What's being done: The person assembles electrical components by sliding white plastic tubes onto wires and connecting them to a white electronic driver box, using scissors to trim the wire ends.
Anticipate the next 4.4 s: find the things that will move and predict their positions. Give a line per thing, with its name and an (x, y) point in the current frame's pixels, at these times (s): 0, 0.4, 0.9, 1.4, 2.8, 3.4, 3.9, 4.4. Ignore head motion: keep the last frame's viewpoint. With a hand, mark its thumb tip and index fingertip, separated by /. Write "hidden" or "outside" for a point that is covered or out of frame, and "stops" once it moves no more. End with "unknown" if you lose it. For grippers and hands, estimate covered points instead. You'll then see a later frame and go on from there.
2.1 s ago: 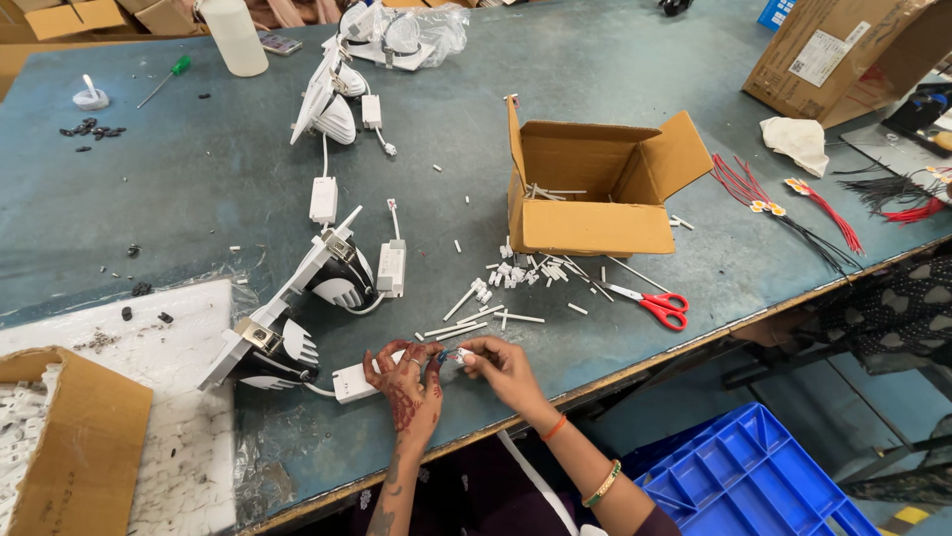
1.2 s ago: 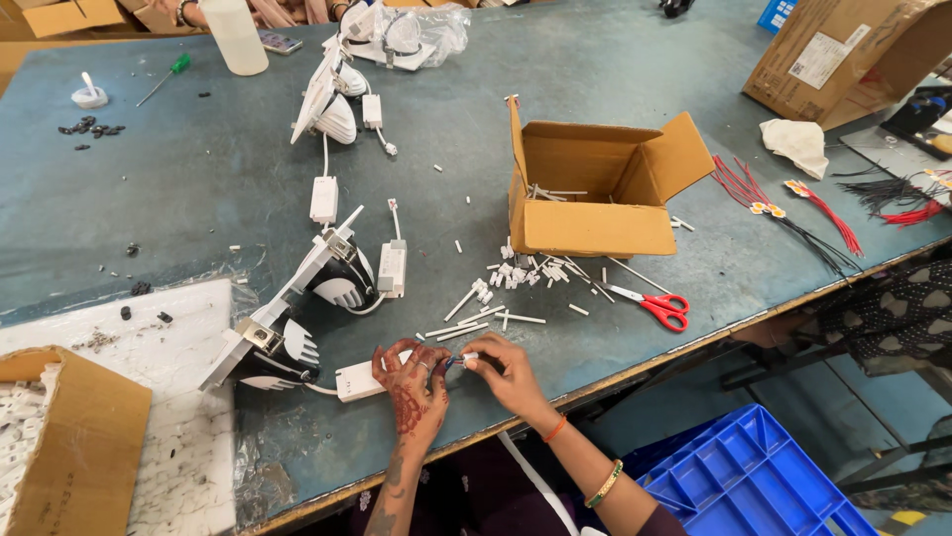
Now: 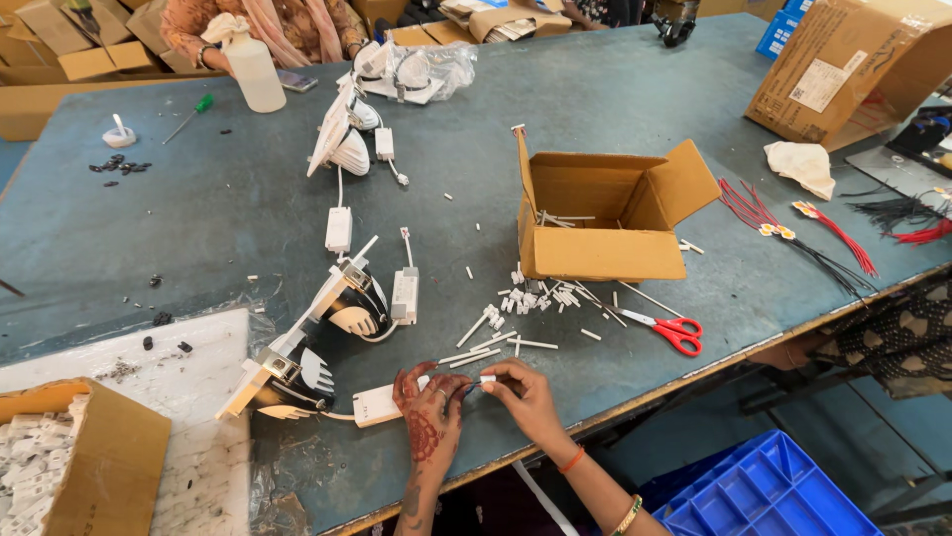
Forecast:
white twin downlight fixture: (309, 331) (309, 331) (309, 331) (321, 329) (273, 201) stops
white driver box: (387, 402) (388, 400) (390, 400) (309, 281) stops
small white wire connector: (488, 381) (485, 387) (482, 369) (485, 371) (351, 327) stops
left hand: (463, 389)/(469, 382) (462, 390)/(468, 381) (460, 389)/(464, 376) (321, 331)/(305, 321) (266, 196)/(253, 171) (255, 376)/(252, 319) outside outside
right hand: (486, 385)/(483, 377) (481, 392)/(479, 383) (502, 369)/(492, 360) (497, 378)/(490, 365) (478, 395)/(480, 390) (490, 378)/(491, 380) (502, 360)/(503, 361) (517, 357)/(518, 358)

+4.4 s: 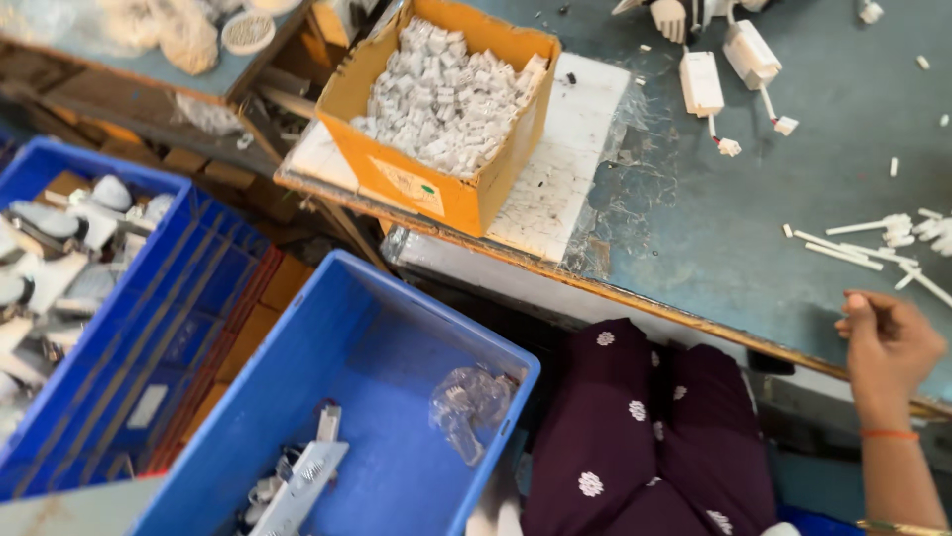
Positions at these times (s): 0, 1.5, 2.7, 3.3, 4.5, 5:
white driver box: hidden hidden (693, 276) (704, 262) (733, 257) (725, 260)
left hand: (298, 452)/(284, 450) (457, 273)/(461, 245) (674, 143)/(702, 121) (655, 326)/(706, 323) (761, 314)/(791, 300) (787, 311)/(795, 297)
right hand: (859, 307)/(854, 308) (848, 305)/(848, 283) (868, 300)/(877, 289) (863, 299)/(874, 286) (812, 300)/(812, 284) (820, 300)/(822, 290)

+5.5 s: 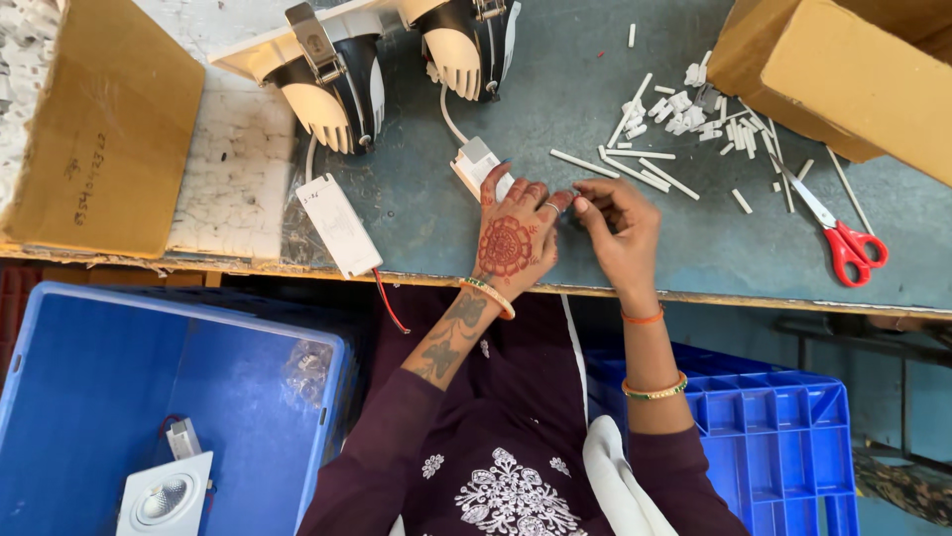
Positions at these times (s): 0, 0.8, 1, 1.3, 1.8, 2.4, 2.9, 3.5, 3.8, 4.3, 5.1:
white driver box: (485, 173) (481, 177) (482, 176) (486, 182) (489, 189) (477, 174) (479, 169) (485, 168) (483, 173) (477, 209) (473, 213)
white plastic tube: (583, 162) (583, 162) (583, 162) (583, 162) (583, 162) (583, 162) (583, 162) (583, 162) (575, 150) (589, 194) (597, 196)
left hand: (550, 227)/(566, 194) (554, 232)/(575, 188) (554, 231)/(572, 180) (554, 231)/(573, 186) (558, 230)/(576, 188) (538, 222)/(557, 193) (543, 220)/(567, 188) (551, 219)/(568, 190) (550, 228)/(563, 191) (547, 256)/(557, 221) (542, 262)/(553, 230)
right hand: (580, 200)/(579, 186) (599, 197)/(599, 188) (634, 192)/(636, 183) (648, 181)/(652, 158) (614, 175)/(623, 142) (656, 164)/(655, 151) (657, 195)/(662, 178) (624, 192)/(629, 173) (595, 174)/(597, 153) (616, 202)/(613, 188) (612, 199)/(610, 184)

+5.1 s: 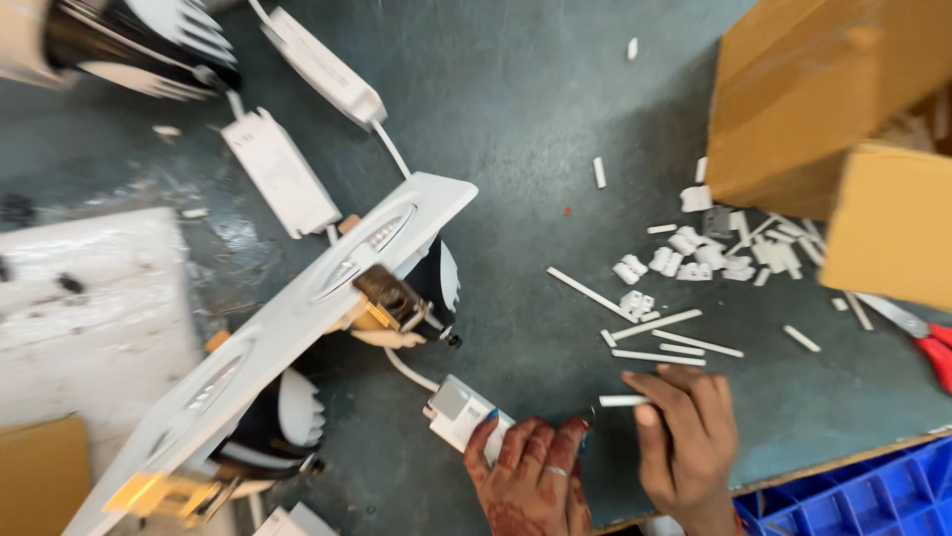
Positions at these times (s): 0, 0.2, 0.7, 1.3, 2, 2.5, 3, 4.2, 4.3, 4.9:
white driver box: (469, 420) (474, 415) (482, 409) (489, 407) (475, 423) (478, 437) stops
white plastic tube: (625, 400) (615, 398) (658, 373) (640, 386) (632, 397) (682, 425) (650, 420) (650, 440) (660, 431) (660, 438)
left hand: (575, 471)/(575, 423) (572, 462)/(575, 416) (572, 432)/(590, 400) (590, 432)/(602, 414) (588, 435)/(599, 414) (600, 455)/(611, 437) (589, 464)/(624, 449) (583, 461)/(632, 444) stops
right hand: (645, 398)/(637, 377) (637, 406)/(633, 389) (684, 407)/(676, 386) (626, 419)/(624, 406) (672, 427)/(661, 409) (714, 457)/(691, 448) (682, 450)/(665, 447) (699, 463)/(667, 475) (705, 457)/(675, 468) (714, 464)/(679, 480)

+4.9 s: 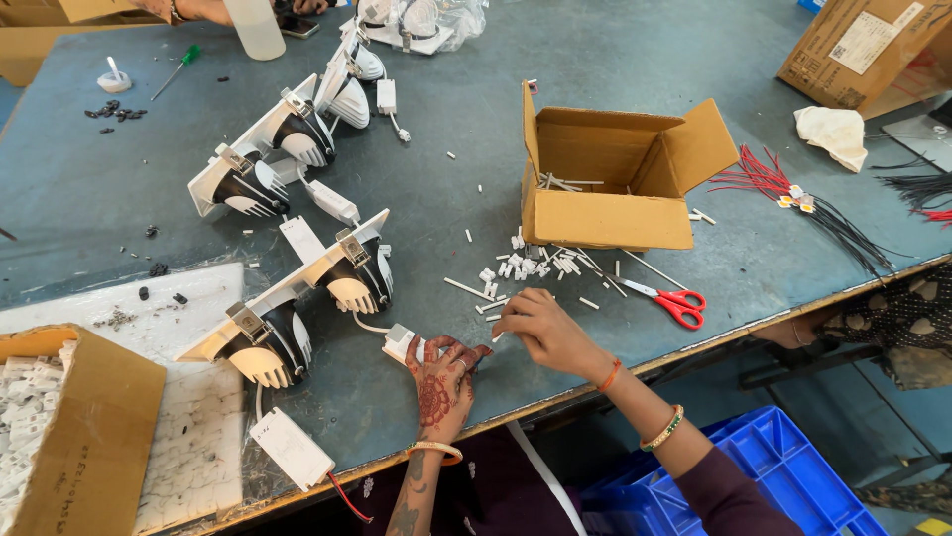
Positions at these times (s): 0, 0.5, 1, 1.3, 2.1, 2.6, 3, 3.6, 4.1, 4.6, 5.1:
white driver box: (408, 347) (407, 347) (410, 347) (412, 349) (410, 346) (410, 344) (410, 343) (408, 347) (435, 359) (436, 353) (437, 350)
white plastic tube: (498, 337) (497, 344) (497, 348) (491, 355) (494, 358) (489, 355) (485, 354) (482, 366) (480, 375) (470, 361) (475, 356)
left hand: (469, 371)/(491, 348) (469, 372)/(492, 348) (473, 359)/(480, 343) (476, 360)/(479, 342) (455, 378)/(465, 366) (455, 379)/(465, 368) (456, 374)/(464, 365) (458, 379)/(463, 363) (426, 372)/(439, 341) (441, 371)/(440, 334) (439, 368)/(440, 331)
right hand: (519, 335)/(497, 337) (515, 340)/(495, 343) (496, 351)/(495, 347) (496, 354)/(494, 352) (495, 353)/(498, 354) (490, 356)/(492, 355) (480, 363)/(481, 355) (478, 371)/(476, 370) (481, 377)/(481, 370) (474, 362)/(472, 360) (480, 359)/(482, 354)

